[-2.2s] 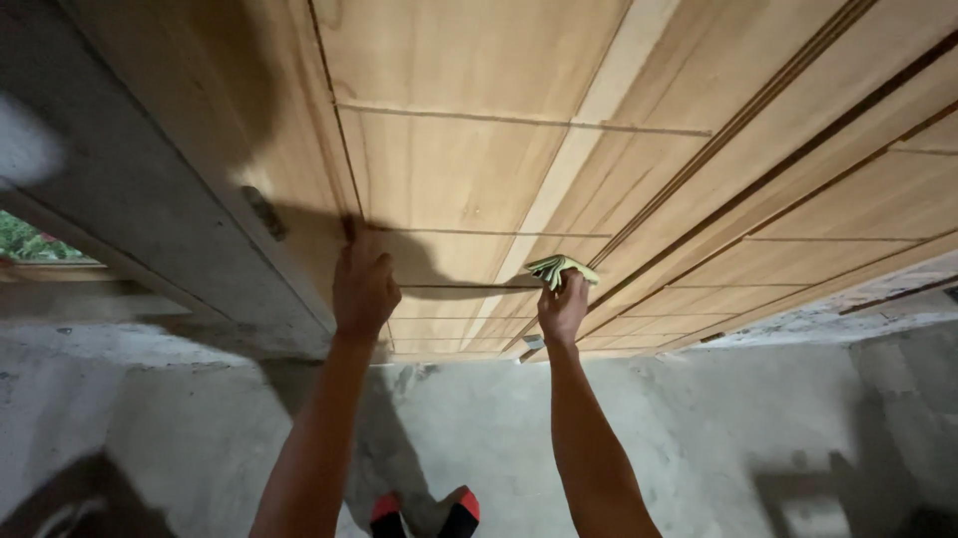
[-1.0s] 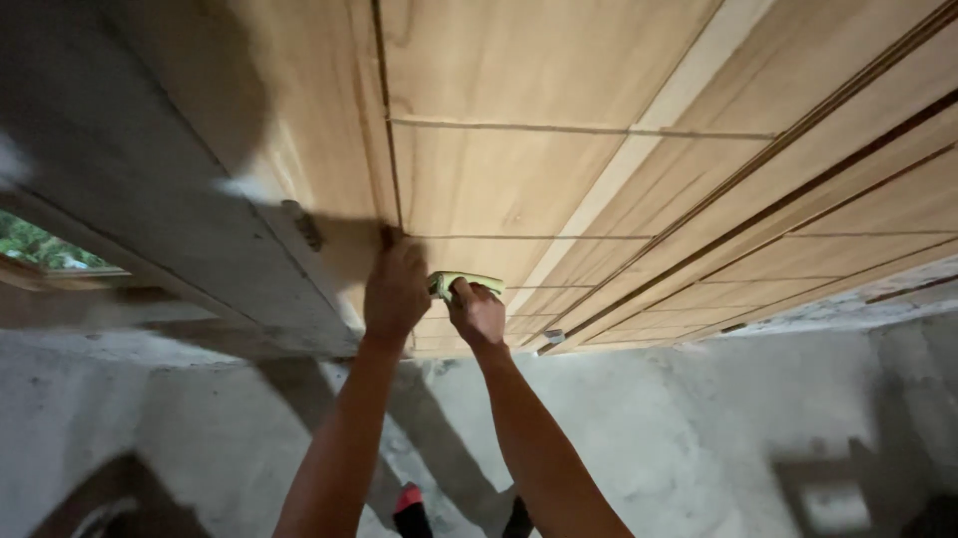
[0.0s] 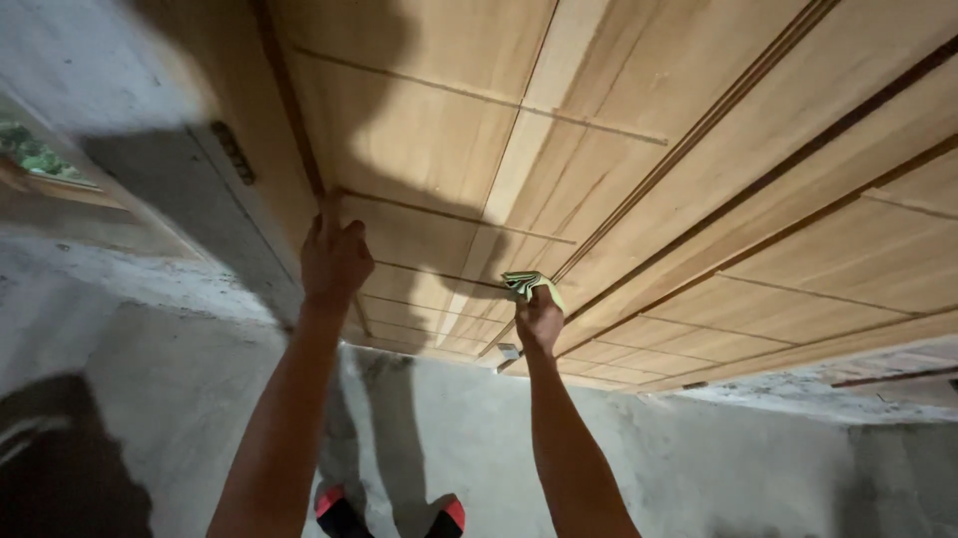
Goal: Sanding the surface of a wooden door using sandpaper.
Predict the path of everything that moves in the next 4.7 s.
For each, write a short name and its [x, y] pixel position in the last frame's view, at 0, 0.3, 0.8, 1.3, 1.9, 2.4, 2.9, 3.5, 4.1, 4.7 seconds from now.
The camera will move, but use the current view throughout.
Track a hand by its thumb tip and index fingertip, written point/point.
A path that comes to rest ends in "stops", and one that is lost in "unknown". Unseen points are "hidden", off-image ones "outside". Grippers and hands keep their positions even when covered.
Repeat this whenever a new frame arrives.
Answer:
folded green sandpaper: [531, 285] [495, 280] [537, 260] [516, 287] [529, 291] [553, 255] [649, 220] [638, 240] [631, 219] [730, 141]
left hand: [355, 240]/[354, 239] [356, 241]/[354, 243] [349, 240]/[349, 237] [367, 259]/[364, 239] [505, 300]/[519, 269] [545, 277]/[552, 252] [641, 246]/[656, 213] [625, 263]/[638, 237] [620, 246]/[631, 213] [707, 168]/[746, 135]
right hand: [520, 295]/[529, 292] [486, 285]/[499, 291] [535, 269]/[550, 267] [516, 291]/[520, 288] [537, 299]/[530, 287] [705, 281]/[770, 271] [679, 276]/[738, 252] [686, 283]/[747, 258] [717, 227]/[802, 190] [710, 226]/[788, 188]

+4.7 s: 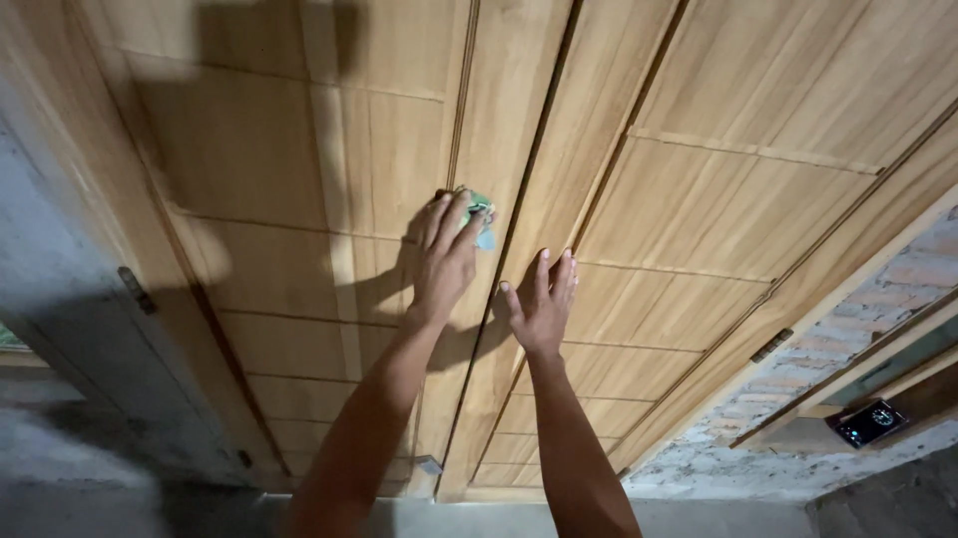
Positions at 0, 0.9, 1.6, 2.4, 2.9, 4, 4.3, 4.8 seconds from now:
folded green sandpaper: [474, 217] [480, 253] [480, 253] [459, 215] [470, 247] [482, 253] [473, 234] [472, 228]
left hand: [469, 238]/[481, 211] [478, 277]/[499, 250] [480, 275]/[496, 253] [455, 241]/[471, 217] [456, 276]/[481, 248] [471, 277]/[491, 254] [462, 260]/[478, 236] [459, 258]/[480, 231]

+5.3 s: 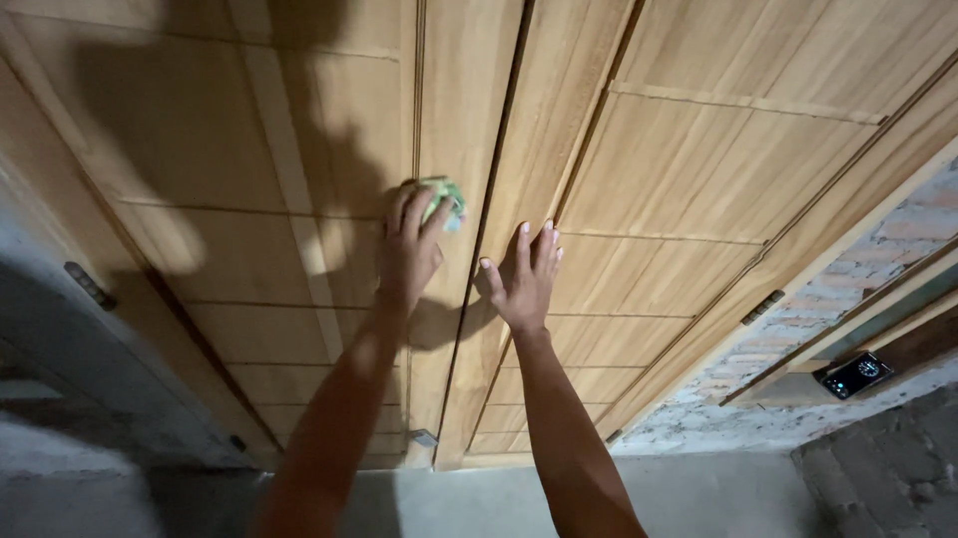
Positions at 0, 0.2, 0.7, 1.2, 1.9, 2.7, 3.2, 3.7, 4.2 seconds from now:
folded green sandpaper: [440, 200] [448, 209] [433, 197] [436, 216] [458, 221] [431, 197] [454, 217] [429, 207] [426, 162]
left hand: [429, 236]/[448, 198] [438, 233]/[455, 206] [424, 226]/[441, 196] [428, 247]/[448, 219] [446, 252]/[467, 224] [424, 228]/[441, 197] [446, 245]/[467, 217] [428, 239]/[434, 203] [422, 191]/[440, 162]

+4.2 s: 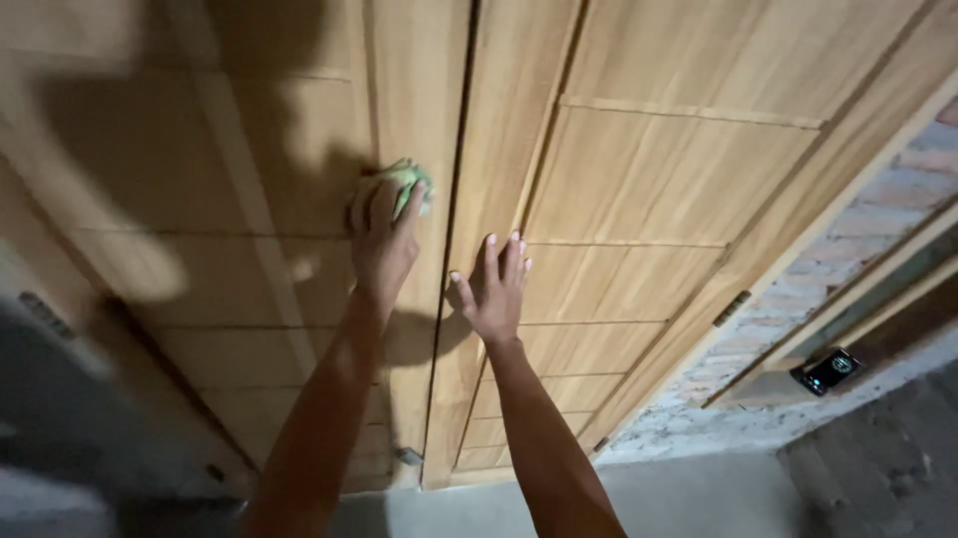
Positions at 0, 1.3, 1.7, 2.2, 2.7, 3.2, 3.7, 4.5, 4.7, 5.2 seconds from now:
folded green sandpaper: [406, 187] [451, 239] [446, 230] [448, 229] [514, 258] [487, 230] [478, 274] [540, 260] [545, 237] [545, 241]
wooden door leaf with grooved panels: [614, 256] [614, 256] [614, 256] [614, 256] [614, 256] [614, 256] [614, 256] [614, 256] [657, 247] [657, 249]
left hand: [403, 216]/[419, 186] [448, 264]/[465, 243] [432, 254]/[458, 231] [443, 260]/[454, 230] [497, 286]/[502, 249] [453, 236]/[457, 199] [452, 244]/[457, 207] [513, 256]/[496, 229] stops
right hand: [452, 273]/[493, 235] [464, 272]/[505, 234] [461, 276]/[501, 236] [478, 270]/[502, 237] [511, 278]/[527, 245] [480, 252]/[492, 226] [473, 287]/[488, 262] [540, 279]/[550, 251] [552, 251]/[562, 223] [555, 250]/[562, 224]

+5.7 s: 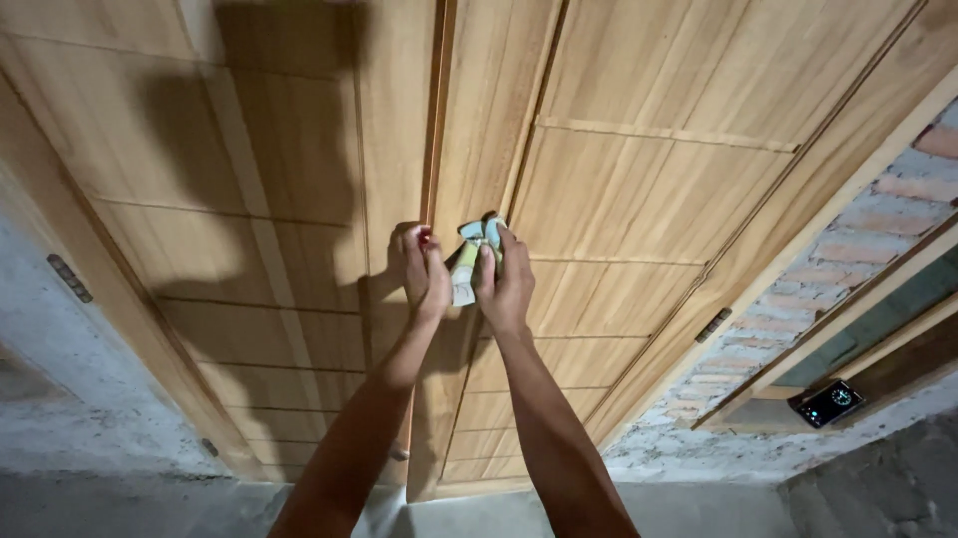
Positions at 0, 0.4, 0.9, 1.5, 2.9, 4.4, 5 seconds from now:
folded green sandpaper: [474, 254] [461, 282] [532, 280] [446, 327] [488, 470] outside outside
wooden door leaf with grooved panels: [599, 269] [582, 256] [585, 257] [579, 266] [594, 332] [674, 391] [693, 367]
left hand: [430, 239]/[427, 229] [416, 237]/[421, 249] [410, 259]/[417, 265] [413, 274]/[414, 278] [445, 412]/[477, 429] outside outside
right hand: [487, 246]/[499, 223] [470, 282]/[477, 249] [552, 272]/[560, 251] [450, 327]/[463, 310] [463, 472]/[512, 443] outside outside

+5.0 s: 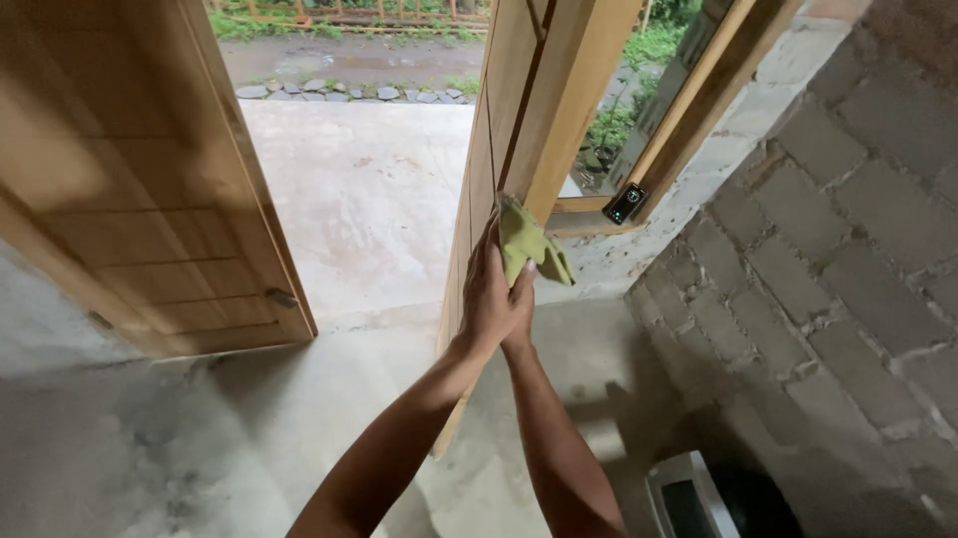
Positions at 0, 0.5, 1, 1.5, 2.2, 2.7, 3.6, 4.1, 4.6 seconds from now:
folded green sandpaper: [528, 244] [567, 286] [578, 320] [583, 320] [630, 294] [609, 206] [596, 167] [631, 202] [564, 135]
wooden door leaf with grooved panels: [506, 176] [538, 209] [554, 242] [554, 239] [588, 223] [581, 216] [622, 219] [608, 214] [625, 211]
left hand: [530, 264]/[497, 220] [568, 299]/[541, 262] [583, 339]/[557, 302] [581, 346]/[562, 301] [618, 319]/[621, 279] [592, 238]/[585, 197] [587, 184]/[595, 159] [611, 219]/[631, 191] [555, 151]/[564, 124]
right hand: [517, 267]/[504, 244] [578, 303]/[552, 282] [627, 305]/[588, 292] [628, 312]/[592, 299] [667, 297]/[697, 285] [695, 283]/[728, 274] [760, 307]/[785, 307] [731, 274]/[766, 276] [749, 276]/[752, 292]

